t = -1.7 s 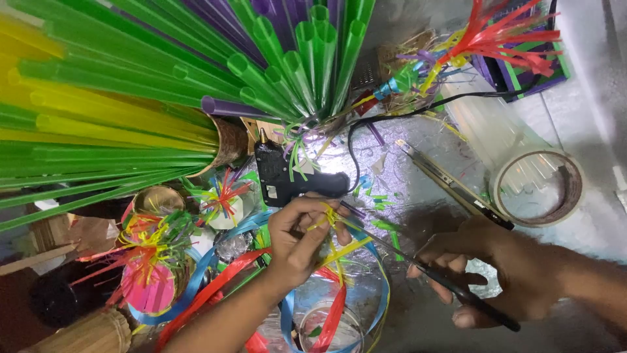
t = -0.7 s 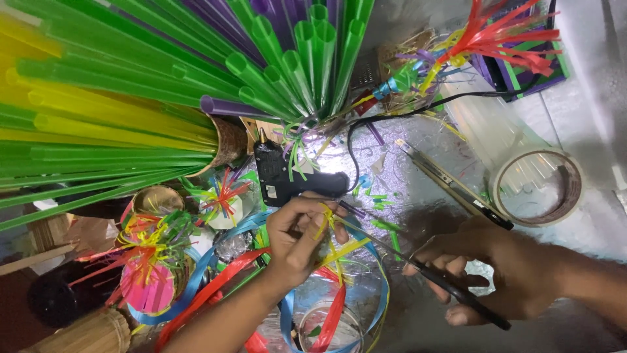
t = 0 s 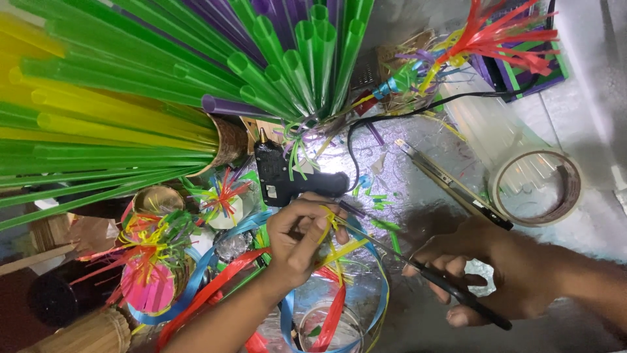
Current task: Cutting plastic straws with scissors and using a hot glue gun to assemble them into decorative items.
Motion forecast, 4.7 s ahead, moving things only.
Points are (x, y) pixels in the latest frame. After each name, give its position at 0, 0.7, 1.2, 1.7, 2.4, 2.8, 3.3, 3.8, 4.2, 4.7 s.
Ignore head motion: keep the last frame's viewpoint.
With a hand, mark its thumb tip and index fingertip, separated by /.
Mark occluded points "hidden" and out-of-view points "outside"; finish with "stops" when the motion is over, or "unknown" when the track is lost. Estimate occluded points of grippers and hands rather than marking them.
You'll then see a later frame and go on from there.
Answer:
left hand: (326, 218)/(333, 218) (324, 217)/(331, 217) (322, 216)/(329, 206) (320, 214)/(325, 209) (323, 215)/(329, 211) (325, 216)/(331, 210) (326, 215)/(332, 208) (326, 217)/(332, 211) stops
right hand: (443, 325)/(408, 273) (437, 324)/(466, 298) (441, 323)/(404, 272) (434, 317)/(457, 294) (436, 315)/(431, 292) (438, 314)/(424, 287) (436, 317)/(403, 269) (440, 319)/(402, 268) (438, 318)/(400, 267) (440, 318)/(398, 264)

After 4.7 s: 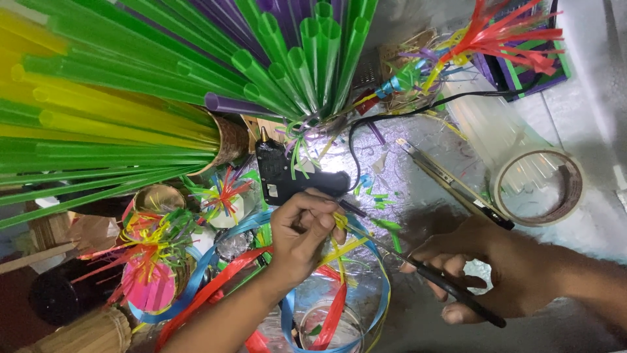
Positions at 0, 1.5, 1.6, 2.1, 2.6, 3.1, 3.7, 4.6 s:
right hand: (441, 317)/(399, 263) (440, 319)/(403, 273) (434, 317)/(450, 296) (433, 315)/(462, 298) (434, 317)/(457, 298) (432, 314)/(465, 284) (431, 315)/(454, 296) (442, 319)/(413, 271)

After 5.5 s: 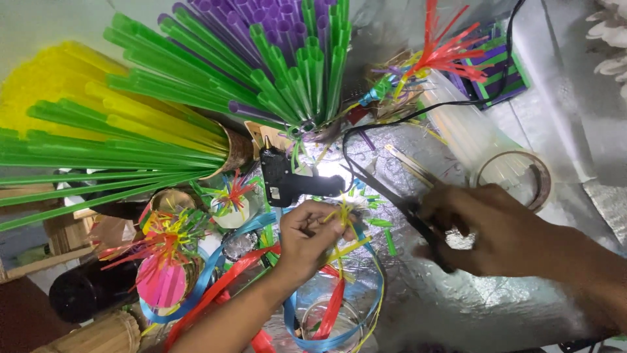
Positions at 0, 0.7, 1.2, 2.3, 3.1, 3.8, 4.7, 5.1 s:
black-handled scissors: (408, 209) (404, 252) (413, 253) (421, 249) (420, 249) (413, 252) (405, 254) (407, 249)
fringed yellow straw piece: (343, 214) (343, 210) (344, 211) (347, 213) (348, 216) (348, 225) (346, 234) (349, 228)
left hand: (343, 225)/(342, 215) (335, 217)/(333, 211) (332, 216)/(336, 210) (336, 215)/(339, 208) (338, 217)/(333, 211) (342, 230)/(346, 217) (350, 233)/(358, 227) (346, 227)/(352, 219)
right hand: (421, 261)/(424, 217) (423, 295)/(409, 249) (446, 285)/(417, 245) (452, 294)/(419, 244) (452, 292)/(416, 242) (442, 299)/(403, 245) (436, 296)/(398, 250) (433, 297)/(399, 241)

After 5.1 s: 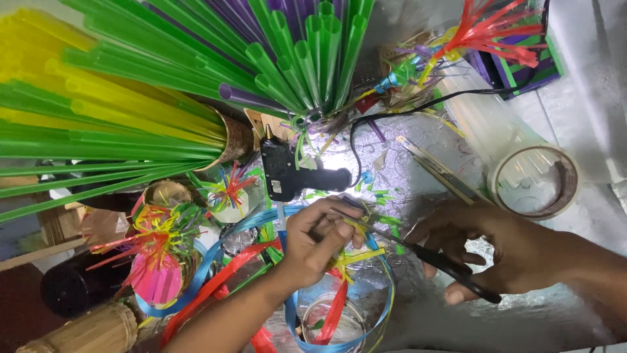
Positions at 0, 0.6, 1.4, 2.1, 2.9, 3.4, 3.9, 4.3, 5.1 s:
black-handled scissors: (417, 251) (432, 203) (384, 191) stops
fringed yellow straw piece: (355, 227) (360, 222) (366, 232) (371, 229) (372, 224) (369, 227) (373, 228) stops
left hand: (352, 226)/(358, 216) (353, 227)/(351, 223) (359, 232)/(356, 225) (366, 235)/(356, 232) (371, 234)/(366, 229) (367, 230)/(361, 229) (369, 233)/(363, 231) (370, 232)/(363, 228) (371, 232)/(370, 221)
right hand: (444, 302)/(408, 241) (471, 234)/(449, 217) (383, 259)/(380, 234) (379, 254)/(374, 233) (384, 247)/(375, 234) (392, 248)/(382, 236) (397, 245)/(376, 233) (393, 240)/(378, 232) (389, 244)/(381, 228)

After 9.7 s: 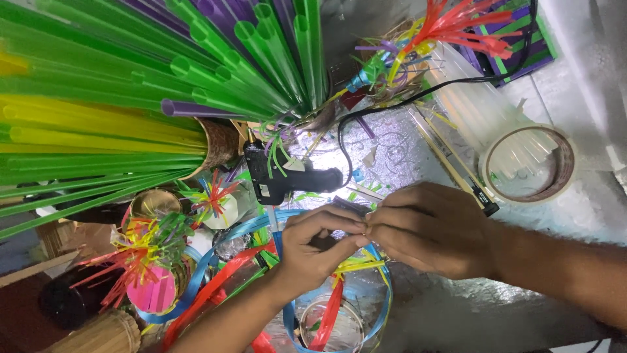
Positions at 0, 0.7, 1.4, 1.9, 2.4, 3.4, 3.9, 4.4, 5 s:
fringed yellow straw piece: (365, 228) hidden hidden (369, 237) (367, 235) (365, 243) (365, 239) (367, 238) (358, 230)
left hand: (370, 238)/(364, 227) (366, 234)/(364, 226) (373, 248)/(368, 234) (363, 243)/(363, 237) (364, 244)/(363, 235) (361, 248)/(357, 244) (363, 244)/(358, 240) (360, 234)/(359, 228) (348, 230)/(334, 226)
right hand: (376, 247)/(368, 229) (374, 240)/(372, 226) (379, 249)/(375, 239) (381, 245)/(376, 236) (378, 247)/(372, 238) (372, 257)/(372, 249) (376, 254)/(374, 247) (373, 253)/(378, 234) (370, 258)/(365, 242)

